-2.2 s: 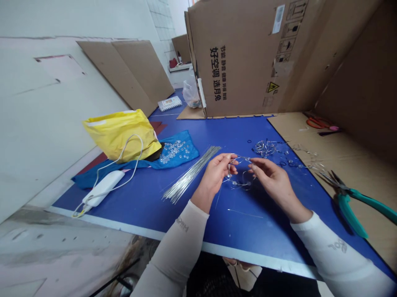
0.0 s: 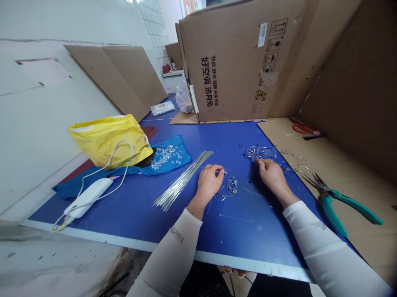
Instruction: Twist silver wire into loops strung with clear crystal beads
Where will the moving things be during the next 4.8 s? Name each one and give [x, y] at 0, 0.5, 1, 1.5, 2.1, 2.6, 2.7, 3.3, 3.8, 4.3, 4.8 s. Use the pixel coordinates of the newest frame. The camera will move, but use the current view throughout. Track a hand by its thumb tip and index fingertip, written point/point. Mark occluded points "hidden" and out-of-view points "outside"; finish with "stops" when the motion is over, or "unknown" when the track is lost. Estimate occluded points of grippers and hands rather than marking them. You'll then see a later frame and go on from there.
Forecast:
silver wire ornament with dark beads: [257, 153] [257, 158] [241, 156] [238, 155] stops
left hand: [223, 171]/[226, 170] [223, 167]/[227, 166] [231, 164]/[235, 168] [233, 167]/[225, 160] [233, 170]/[228, 159] [234, 171]/[228, 159] [234, 170]/[229, 159] [235, 170]/[230, 159] [234, 168]/[231, 158] [230, 166]/[229, 158] [229, 165]/[228, 161]
right hand: [259, 161]/[253, 161] [261, 157]/[262, 158] [252, 165]/[255, 162] [250, 169]/[253, 167] [251, 170]/[251, 168] [251, 168]/[252, 167] [250, 168]/[252, 166] [247, 169]/[249, 167] [247, 169]/[249, 167] stops

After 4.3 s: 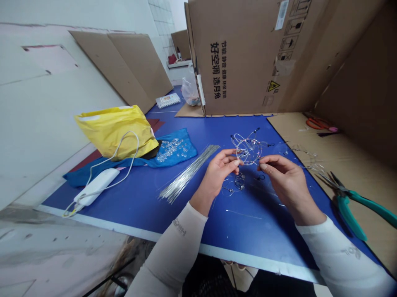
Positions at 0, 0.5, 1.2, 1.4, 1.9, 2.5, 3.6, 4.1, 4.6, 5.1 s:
silver wire ornament with dark beads: [248, 149] [249, 151] [248, 151] [247, 151] [251, 155] [257, 162] [253, 163] [251, 162] [249, 167] [256, 169]
left hand: [240, 161]/[238, 153] [238, 160]/[237, 155] [242, 161]/[238, 155] [244, 164]/[238, 154] [248, 170]/[247, 160] [241, 163]/[243, 155] [245, 167]/[246, 160] [241, 167]/[237, 160] [234, 159]/[230, 155] [249, 163]/[249, 165]
right hand: [260, 165]/[262, 162] [260, 167]/[261, 163] [260, 166]/[262, 162] [258, 166]/[259, 161] [252, 167]/[254, 155] [257, 165]/[257, 159] [256, 168]/[255, 161] [265, 161]/[260, 156] [266, 161]/[268, 157] [268, 160]/[271, 155]

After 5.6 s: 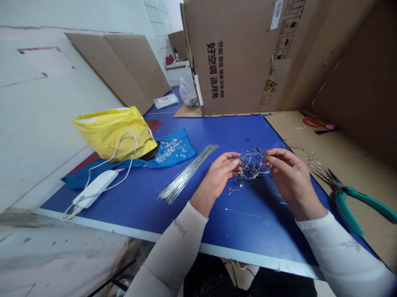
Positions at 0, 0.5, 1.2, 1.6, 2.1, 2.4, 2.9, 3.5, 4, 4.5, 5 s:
silver wire ornament with dark beads: [251, 163] [243, 157] [246, 157] [253, 157] [254, 156] [251, 157] [254, 158] [256, 161] [255, 161] [253, 158] [248, 158]
left hand: [242, 161]/[240, 157] [237, 159]/[231, 151] [231, 161]/[232, 150] [235, 161]/[236, 152] [237, 161]/[236, 152] [235, 158]/[232, 151] [239, 161]/[241, 157] [242, 165]/[251, 165] [243, 166]/[251, 166] [242, 159]/[236, 150] [240, 160]/[232, 148]
right hand: [267, 158]/[269, 153] [254, 162]/[255, 153] [261, 158]/[262, 159] [266, 156]/[269, 156] [267, 154]/[268, 155] [265, 155]/[266, 157] [267, 154]/[268, 154] [267, 155]/[269, 153] [265, 157]/[266, 155] [268, 156]/[270, 153] [264, 159]/[263, 157]

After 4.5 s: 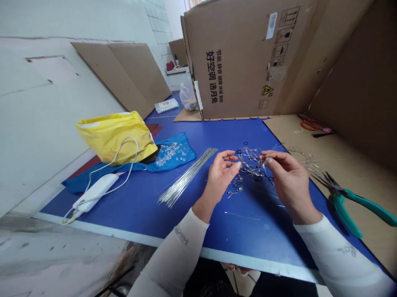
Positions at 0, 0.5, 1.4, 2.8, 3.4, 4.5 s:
silver wire ornament with dark beads: [251, 162] [247, 162] [241, 161] [246, 162] [255, 158] [251, 164]
left hand: [241, 163]/[235, 154] [239, 164]/[231, 151] [240, 166]/[233, 151] [241, 164]/[234, 153] [238, 164]/[236, 154] [236, 170]/[239, 160]
right hand: [266, 159]/[268, 157] [262, 162]/[261, 161] [263, 160]/[262, 156] [251, 165]/[252, 154] [264, 156]/[256, 154] [260, 159]/[252, 159]

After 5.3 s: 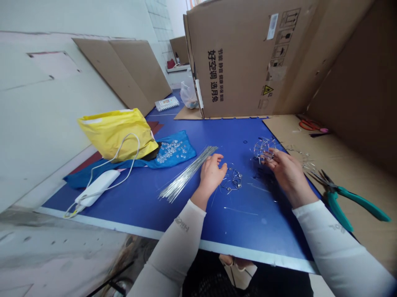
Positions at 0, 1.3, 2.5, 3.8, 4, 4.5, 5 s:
silver wire loops with clear crystal beads: [231, 180] [231, 180] [231, 180] [232, 177] [233, 172] [235, 169] [236, 171]
silver wire ornament with dark beads: [265, 152] [244, 159] [249, 156] [259, 149] stops
left hand: [224, 164]/[223, 159] [234, 162]/[232, 152] [233, 156]/[234, 160] [222, 164]/[226, 164] [223, 160]/[224, 160] [225, 156]/[224, 156] [230, 157]/[230, 157]
right hand: [271, 149]/[270, 150] [256, 161]/[257, 164] [259, 158]/[259, 155] [264, 156]/[262, 149] [244, 165]/[242, 160] [247, 166]/[245, 162] [249, 165]/[247, 161]

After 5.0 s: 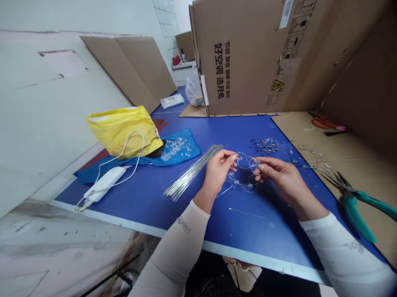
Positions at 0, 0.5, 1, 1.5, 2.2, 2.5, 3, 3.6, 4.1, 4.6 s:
silver wire loops with clear crystal beads: [243, 171] [247, 167] [247, 162] [249, 162] [252, 161] [250, 161] [253, 159] [250, 158] [251, 156] [251, 153]
left hand: [237, 156]/[236, 156] [238, 153]/[240, 154] [237, 151]/[239, 155] [238, 153]/[243, 153] [245, 160]/[249, 151] [240, 157]/[246, 150] [250, 168]/[250, 146] [243, 159]/[245, 155] [241, 156]/[245, 152] [243, 159]/[244, 152]
right hand: [257, 165]/[255, 160] [263, 162]/[260, 155] [268, 158]/[261, 159] [272, 158]/[263, 161] [258, 161]/[259, 154] [262, 158]/[258, 152] [269, 155]/[263, 152] [261, 160]/[264, 152] [265, 160]/[263, 152] [268, 159]/[267, 152]

